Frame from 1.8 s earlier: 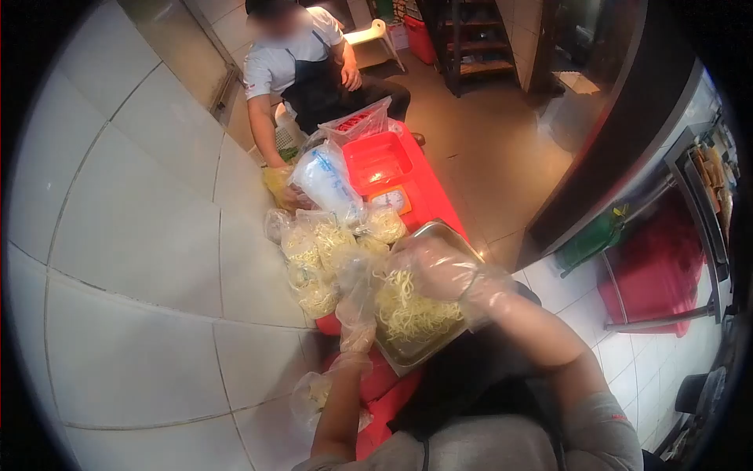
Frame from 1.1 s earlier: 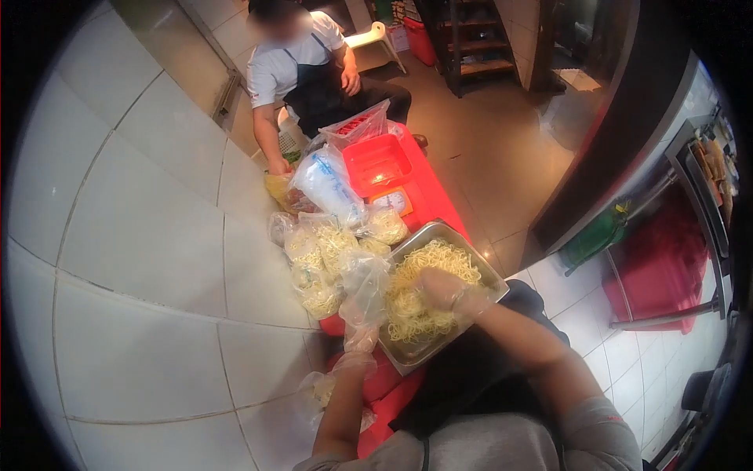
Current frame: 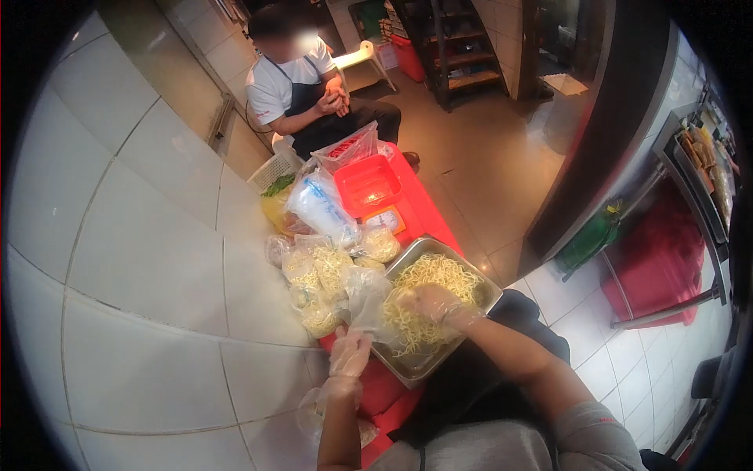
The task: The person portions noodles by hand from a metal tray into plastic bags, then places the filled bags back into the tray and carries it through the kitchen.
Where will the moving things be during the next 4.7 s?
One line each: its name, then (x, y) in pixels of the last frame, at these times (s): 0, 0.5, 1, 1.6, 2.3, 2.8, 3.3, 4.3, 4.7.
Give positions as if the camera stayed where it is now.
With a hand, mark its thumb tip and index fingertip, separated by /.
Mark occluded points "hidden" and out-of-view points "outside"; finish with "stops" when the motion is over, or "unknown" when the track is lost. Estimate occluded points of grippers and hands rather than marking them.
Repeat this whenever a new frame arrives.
clear plastic portion bag: (368, 301) (385, 269) (383, 280) (383, 280) (368, 280) (389, 271) (363, 272) (332, 309) (327, 275)
handful of yellow noodles: hidden hidden hidden hidden hidden hidden hidden (374, 240) (397, 283)
left hand: (366, 337)/(362, 331) (427, 309)/(400, 282) (391, 303)/(382, 287) (393, 313)/(381, 297) (349, 292)/(345, 276) (384, 299)/(384, 289) (349, 295)/(340, 269) (335, 328)/(327, 306) (319, 297)/(305, 267)
right hand: (402, 300)/(415, 301) (415, 297)/(413, 289) (433, 271)/(437, 275) (430, 269)/(430, 271) (414, 306)/(403, 282) (410, 269)/(414, 264) (416, 277)/(417, 265) (388, 247)/(366, 207) (403, 282)/(394, 264)

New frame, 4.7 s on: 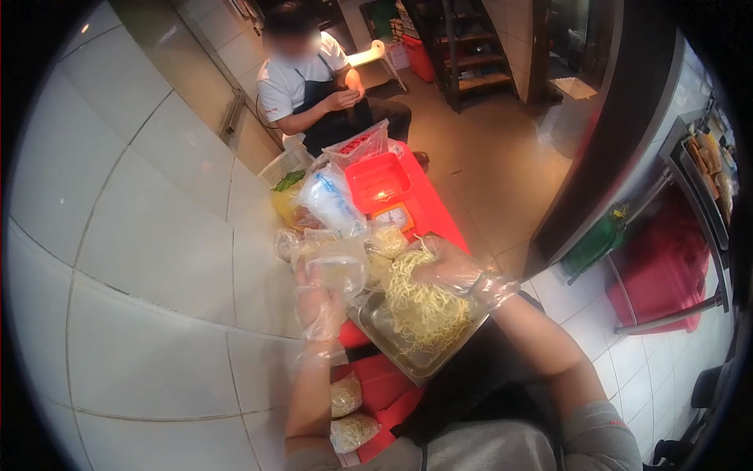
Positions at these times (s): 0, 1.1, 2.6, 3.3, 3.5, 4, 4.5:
clear plastic portion bag: (337, 268) (417, 253) (392, 291) (392, 290) (391, 292) (390, 300) (382, 162)
handful of yellow noodles: (406, 277) hidden (407, 289) (394, 292) (393, 294) (390, 301) (382, 162)
left hand: (328, 290)/(315, 259) (417, 301)/(424, 264) (397, 306)/(393, 276) (396, 277)/(397, 275) (387, 291)/(383, 279) (372, 295)/(376, 283) (359, 146)/(375, 132)
right hand: (412, 276)/(403, 259) (414, 283)/(414, 275) (430, 295)/(425, 272) (419, 320)/(415, 315) (450, 288)/(448, 281) (443, 318)/(430, 293) (441, 313)/(429, 298)

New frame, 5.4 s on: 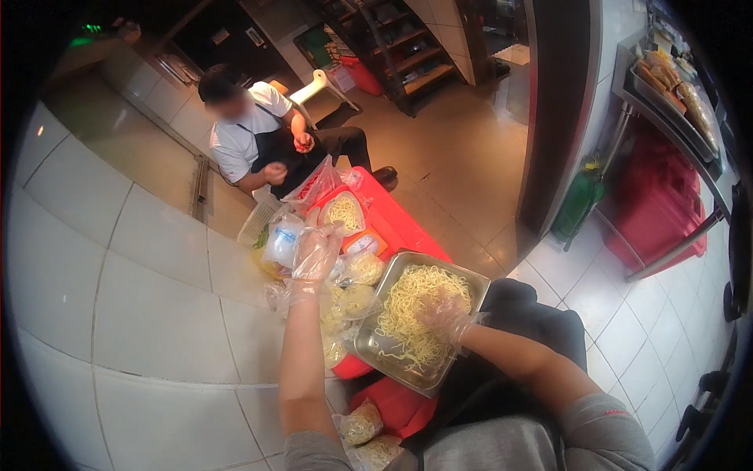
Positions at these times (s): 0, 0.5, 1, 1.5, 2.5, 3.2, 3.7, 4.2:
clear plastic portion bag: (344, 213) (331, 207) (390, 321) (383, 342) (379, 335) stops
left hand: (335, 234)/(336, 221) (318, 207)/(310, 180) (376, 328)/(372, 292) (371, 348)/(370, 317) (370, 347)/(366, 315) (373, 345)/(369, 316) (371, 346)/(371, 315) (371, 346)/(363, 316)
right hand: (428, 325)/(417, 311) (436, 304)/(436, 302) (395, 270)/(393, 269) (369, 318)/(367, 313) (369, 302)/(362, 300) (418, 325)/(416, 313) (374, 323)/(365, 315) (404, 331)/(386, 313)

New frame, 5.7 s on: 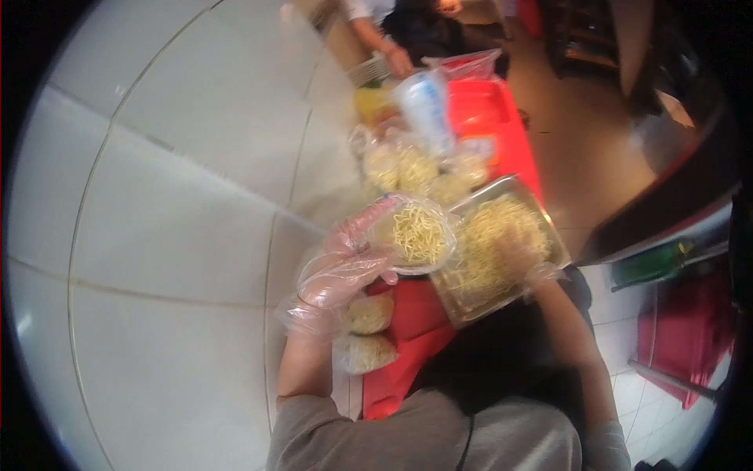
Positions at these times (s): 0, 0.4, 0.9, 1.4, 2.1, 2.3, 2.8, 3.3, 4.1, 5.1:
clear plastic portion bag: (416, 234) (392, 323) (398, 325) stops
clear plastic portion bag: hidden hidden hidden hidden (528, 147) (526, 182) (487, 179) (474, 191) (432, 207) (467, 200)
handful of yellow noodles: hidden hidden hidden hidden hidden hidden hidden hidden (507, 193) (492, 241)
left hand: (392, 263)/(388, 213) (365, 315)/(360, 295) (379, 306)/(373, 289) (409, 92)/(400, 88) (473, 81)/(475, 84) (471, 124)/(479, 131) (504, 222)/(484, 194) (450, 234)/(462, 212) (425, 233)/(423, 216) (476, 243)/(490, 201)
right hand: (502, 266)/(496, 239) (503, 277)/(495, 238) (501, 268)/(497, 236) (505, 260)/(499, 238) (547, 216)/(568, 152) (567, 252)/(573, 165) (503, 222)/(512, 217) (502, 210)/(513, 204) (514, 209)/(511, 176) (487, 230)/(486, 225)

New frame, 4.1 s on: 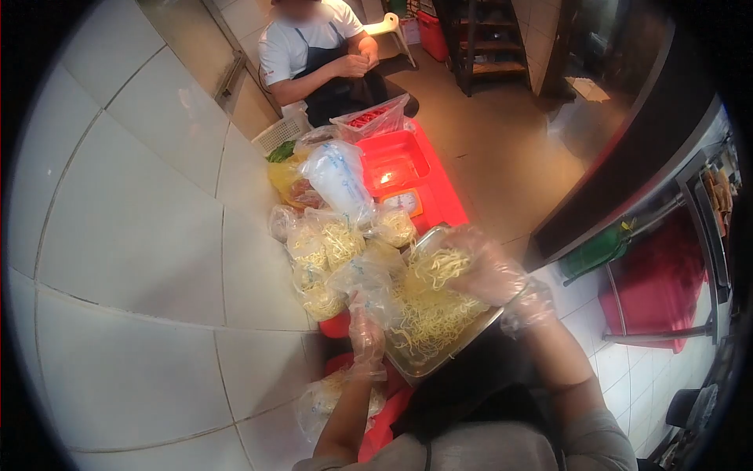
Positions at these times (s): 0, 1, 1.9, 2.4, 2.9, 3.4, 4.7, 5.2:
clear plastic portion bag: (366, 283) (400, 272) (410, 285) (408, 289) (408, 290) (398, 299) (406, 312) (407, 310)
handful of yellow noodles: (440, 268) (434, 299) (415, 282) (410, 294) (404, 297) (398, 301) hidden hidden
left hand: (365, 310)/(359, 293) (419, 310)/(423, 268) (422, 305)/(403, 267) (425, 302)/(411, 267) (412, 284)/(405, 280) (393, 320)/(380, 273) (400, 306)/(398, 298) (403, 300)/(402, 292)
right hand: (451, 282)/(441, 249) (426, 290)/(424, 284) (425, 306)/(421, 265) (422, 299)/(408, 259) (419, 293)/(411, 275) (431, 318)/(421, 271) (409, 293)/(406, 292) (406, 297)/(403, 291)

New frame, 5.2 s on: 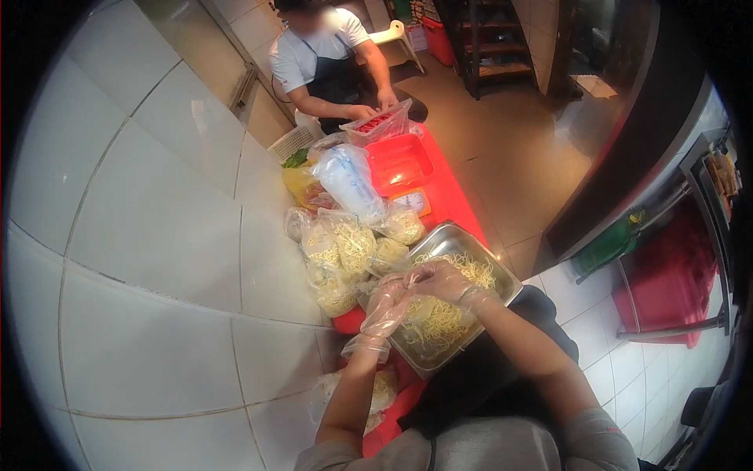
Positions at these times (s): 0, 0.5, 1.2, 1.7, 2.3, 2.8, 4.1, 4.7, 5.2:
clear plastic portion bag: (414, 301) (414, 299) (412, 298) (413, 304) (407, 302) (417, 295) (408, 165) (405, 148) (417, 288)
handful of yellow noodles: hidden hidden hidden hidden (405, 303) hidden (408, 165) (405, 148) (417, 293)
left hand: (410, 292)/(409, 285) (416, 293)/(415, 285) (405, 290)/(402, 287) (408, 294)/(406, 287) (393, 297)/(393, 286) (403, 299)/(413, 266) (405, 223)/(403, 203) (393, 149)/(392, 120) (405, 285)/(406, 244)
right hand: (413, 288)/(410, 283) (417, 284)/(417, 278) (429, 279)/(429, 277) (407, 286)/(413, 288) (421, 281)/(423, 279) (417, 274)/(411, 274) (457, 302)/(449, 283) (465, 266)/(461, 260) (459, 245)/(448, 234)

